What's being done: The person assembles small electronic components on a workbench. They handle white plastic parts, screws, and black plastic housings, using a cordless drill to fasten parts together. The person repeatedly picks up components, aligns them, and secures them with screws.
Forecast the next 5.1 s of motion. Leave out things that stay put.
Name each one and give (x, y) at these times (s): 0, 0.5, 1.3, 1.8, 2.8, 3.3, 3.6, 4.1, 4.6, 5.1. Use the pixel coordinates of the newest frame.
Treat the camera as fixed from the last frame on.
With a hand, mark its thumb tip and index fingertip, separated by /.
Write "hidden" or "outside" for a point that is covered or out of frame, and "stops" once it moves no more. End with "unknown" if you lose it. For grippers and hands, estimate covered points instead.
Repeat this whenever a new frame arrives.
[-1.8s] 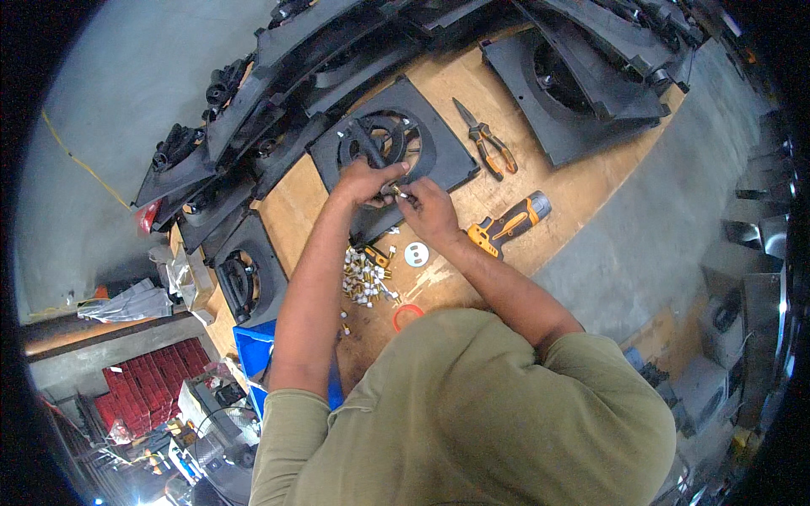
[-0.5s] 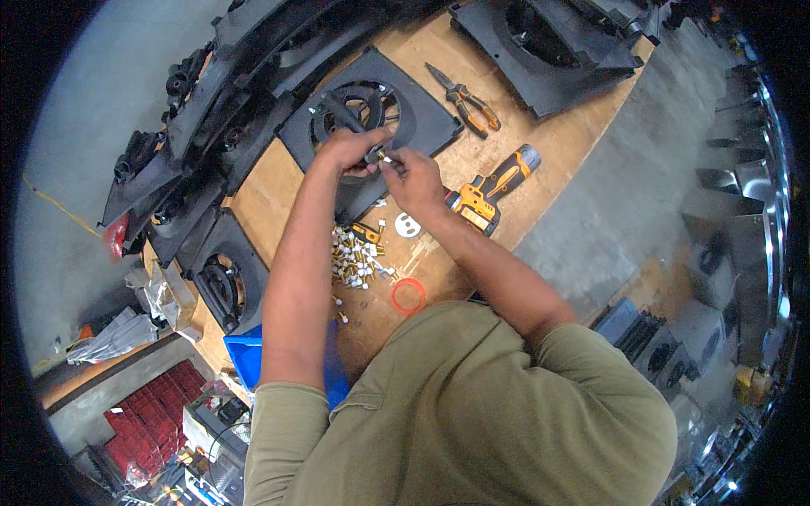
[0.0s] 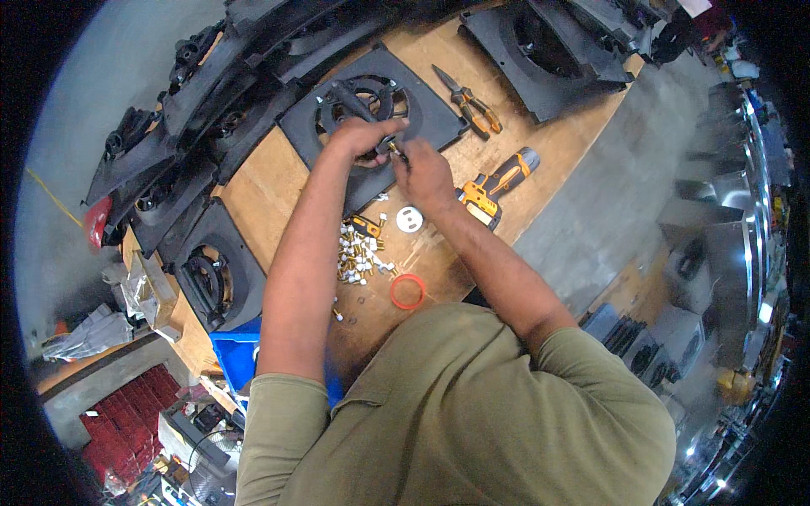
round metal disc with holes: (387, 144) (391, 143) (393, 141) stops
right hand: (393, 158)/(402, 150) (398, 149)/(405, 149) (402, 140)/(409, 154) (393, 142)/(397, 157) (406, 133)/(393, 151) (406, 136)/(395, 151) (401, 136)/(390, 152) (409, 134)/(398, 154) (405, 139)/(389, 155) (403, 138)/(389, 154)

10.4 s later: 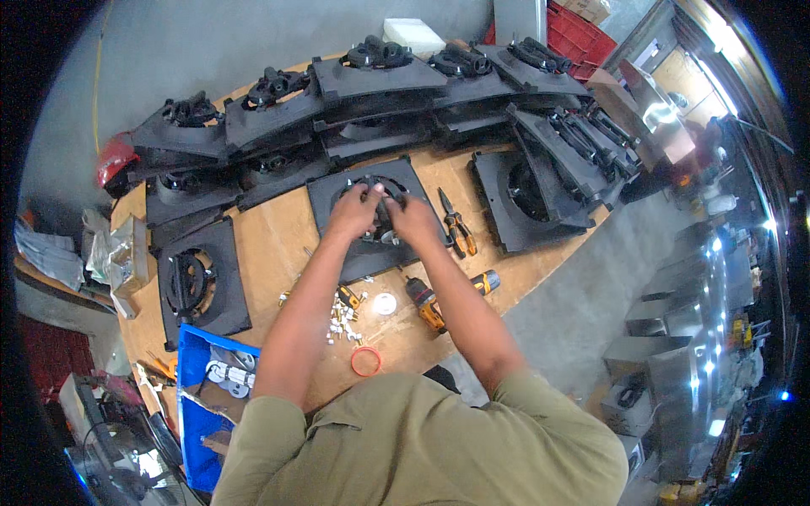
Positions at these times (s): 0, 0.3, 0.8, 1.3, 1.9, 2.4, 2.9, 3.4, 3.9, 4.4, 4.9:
black square housing with ring burner: (373, 215) (375, 213) (513, 321) (541, 379) (512, 249) (503, 223) hidden hidden hidden hidden hidden
black square housing with ring burner: (200, 280) (200, 280) (200, 280) (200, 280) (200, 280) (200, 280) (200, 280) (200, 280) (201, 286) (221, 277) (236, 281)
orange cordless drill: (439, 302) (439, 302) (439, 302) (439, 302) (439, 302) (439, 302) (439, 302) (439, 302) (439, 302) (439, 302) (463, 313)
round metal disc with holes: (397, 228) (397, 226) hidden hidden hidden (507, 229) hidden hidden hidden hidden hidden
left hand: (379, 189)/(369, 194) (362, 261)/(344, 235) (386, 304)/(383, 285) (531, 297)/(541, 281) (536, 280)/(540, 251) (532, 285)/(550, 269) (533, 290)/(542, 273) (468, 272)/(464, 263) (189, 286)/(176, 291) (196, 260)/(190, 277) (206, 268)/(203, 273)
right hand: (389, 202)/(403, 206) (374, 201)/(384, 191) (568, 328)/(560, 298) (540, 384)/(545, 376) (509, 243)/(506, 240) (502, 213)/(500, 212) (485, 304)/(482, 300) (603, 258)/(602, 256) (579, 190)/(577, 180) (525, 269)/(524, 260) (454, 311)/(462, 302)

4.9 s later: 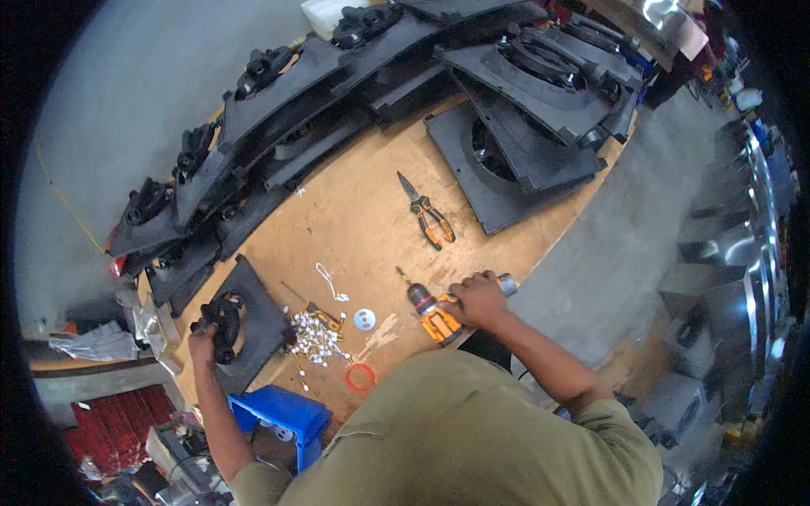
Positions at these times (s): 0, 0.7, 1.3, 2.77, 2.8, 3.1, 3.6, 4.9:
black square housing with ring burner: (240, 324) (352, 240) (354, 222) (354, 222) (354, 222) (354, 222) (354, 222) (360, 218)
orange cordless drill: (449, 314) (510, 275) stops
brass screw with white cap: hidden hidden hidden hidden hidden hidden (416, 337) (360, 256)
left hand: (212, 323)/(214, 326) (328, 229)/(318, 240) (336, 327)/(326, 328) (261, 445)/(253, 433) (262, 439)/(254, 427) (293, 407)/(277, 395) (277, 353)/(268, 341) (353, 252)/(361, 235)
right hand: (443, 309)/(455, 294) (509, 257)/(515, 251) (387, 317)/(385, 308) (338, 375)/(340, 370) (333, 374)/(336, 371) (325, 371)/(334, 366) (410, 345)/(414, 334) (355, 259)/(364, 251)

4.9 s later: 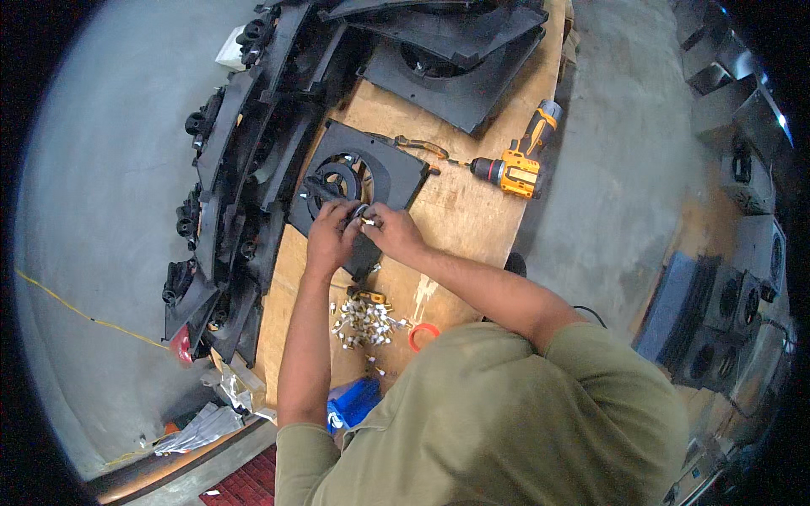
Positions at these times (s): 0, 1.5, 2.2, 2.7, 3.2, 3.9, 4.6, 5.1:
right hand: (365, 227)/(370, 215) (365, 230)/(368, 219) (368, 229)/(377, 226) (369, 222)/(372, 222) (368, 215)/(367, 221) (363, 222)/(369, 235) (367, 214)/(365, 230) (366, 214)/(360, 230)

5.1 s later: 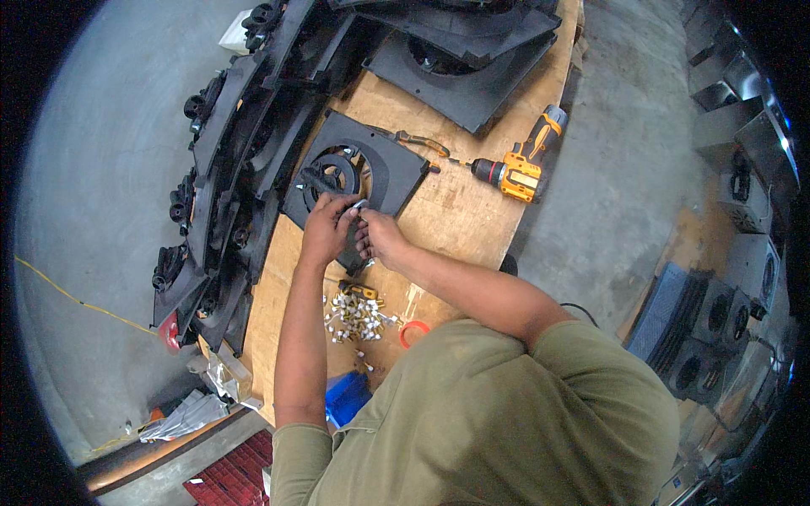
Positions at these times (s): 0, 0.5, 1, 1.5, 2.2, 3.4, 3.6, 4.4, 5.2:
right hand: (362, 208)/(356, 224) (364, 209)/(360, 225) (366, 209)/(360, 224) (366, 206)/(359, 223) (365, 211)/(361, 226) (364, 208)/(360, 225) (364, 208)/(357, 226) (360, 212)/(368, 223) (360, 213)/(371, 217)

